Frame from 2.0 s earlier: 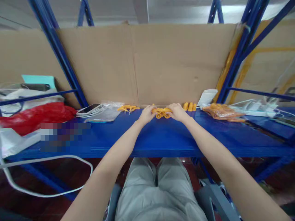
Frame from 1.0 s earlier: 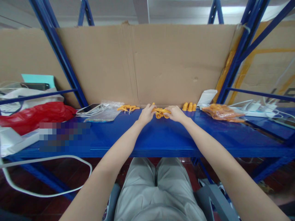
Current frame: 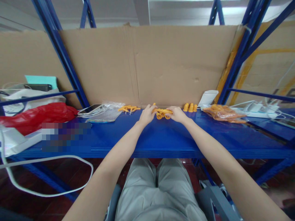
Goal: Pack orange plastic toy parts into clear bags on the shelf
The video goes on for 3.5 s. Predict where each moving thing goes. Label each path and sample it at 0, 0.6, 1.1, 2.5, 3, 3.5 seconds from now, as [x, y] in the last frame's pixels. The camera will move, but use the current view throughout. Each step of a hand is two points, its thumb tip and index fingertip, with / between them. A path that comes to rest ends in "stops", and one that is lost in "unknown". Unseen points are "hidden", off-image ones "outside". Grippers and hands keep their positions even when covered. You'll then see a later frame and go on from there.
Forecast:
orange plastic toy part: [158, 110] [159, 106] [160, 99] [157, 111] [158, 111] [159, 111]
left hand: [155, 111]/[157, 109] [153, 105]/[156, 103] [152, 98]/[158, 92] [153, 115]/[157, 111] [154, 117]/[159, 112] [163, 115]/[161, 110]
right hand: [166, 113]/[164, 111] [161, 110]/[162, 112] [159, 101]/[159, 104] [159, 111]/[158, 110] [169, 115]/[170, 111] [173, 115]/[173, 113]

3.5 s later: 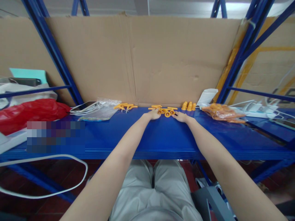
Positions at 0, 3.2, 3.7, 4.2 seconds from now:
clear plastic bag with printed header: [100, 110] hidden [136, 82] [141, 110]

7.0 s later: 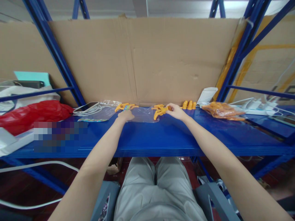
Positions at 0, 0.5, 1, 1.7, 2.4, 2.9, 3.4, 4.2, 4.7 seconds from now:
orange plastic toy part: [163, 112] [161, 114] [158, 116] [159, 114] [158, 114] [154, 117] [151, 118] [143, 116] [149, 116]
left hand: [132, 117]/[131, 115] [132, 116]/[131, 115] [139, 113]/[142, 111] [151, 120]/[150, 117] [151, 119]/[155, 117] [140, 112]/[142, 110] [129, 117]/[129, 117] unknown
right hand: [166, 111]/[166, 109] [164, 113]/[163, 113] [161, 115]/[160, 115] [163, 114]/[161, 112] [157, 114]/[158, 111] [158, 119]/[159, 118] [155, 119]/[155, 117] [146, 118]/[145, 112] [154, 117]/[154, 117]

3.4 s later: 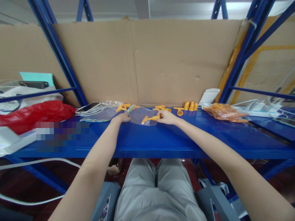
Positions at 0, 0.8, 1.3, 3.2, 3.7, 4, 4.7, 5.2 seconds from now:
orange plastic toy part: [153, 118] [145, 117] [151, 117] [140, 117] [139, 118] [139, 117] [142, 120] [143, 123]
right hand: [157, 120]/[157, 118] [148, 119]/[147, 113] [156, 118]/[155, 118] [148, 119]/[145, 119] [147, 120]/[145, 119] [147, 120]/[145, 118] [146, 121]/[145, 120] [147, 122]/[144, 122]

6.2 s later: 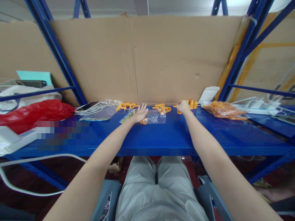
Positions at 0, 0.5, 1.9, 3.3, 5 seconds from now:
orange plastic toy part: [179, 109] [178, 109] [166, 107] [154, 116] [151, 114]
left hand: [147, 109]/[147, 104] [148, 110]/[148, 107] [146, 109]/[146, 107] [150, 110]/[150, 105] [141, 105]/[144, 107]
right hand: [177, 105]/[176, 104] [178, 111]/[180, 107] [168, 106]/[169, 103] [156, 117]/[150, 115] [156, 116]/[154, 115]

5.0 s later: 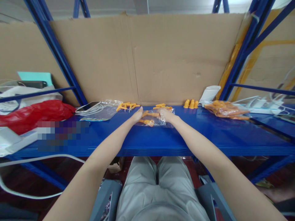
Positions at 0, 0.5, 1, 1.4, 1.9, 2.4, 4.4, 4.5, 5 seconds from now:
clear plastic bag with printed header: [151, 118] [151, 118] [150, 118] [149, 118] [148, 118] [148, 118] [144, 119] stops
orange plastic toy part: [151, 114] [150, 113] [148, 113] [148, 113] [147, 113] [145, 114] stops
right hand: [157, 115]/[155, 115] [156, 116]/[155, 115] [155, 118]/[151, 117] [155, 118]/[153, 118] [152, 122]/[150, 122] [151, 122]/[148, 121] [163, 111]/[159, 110] [161, 113]/[160, 113] [163, 113]/[164, 110]

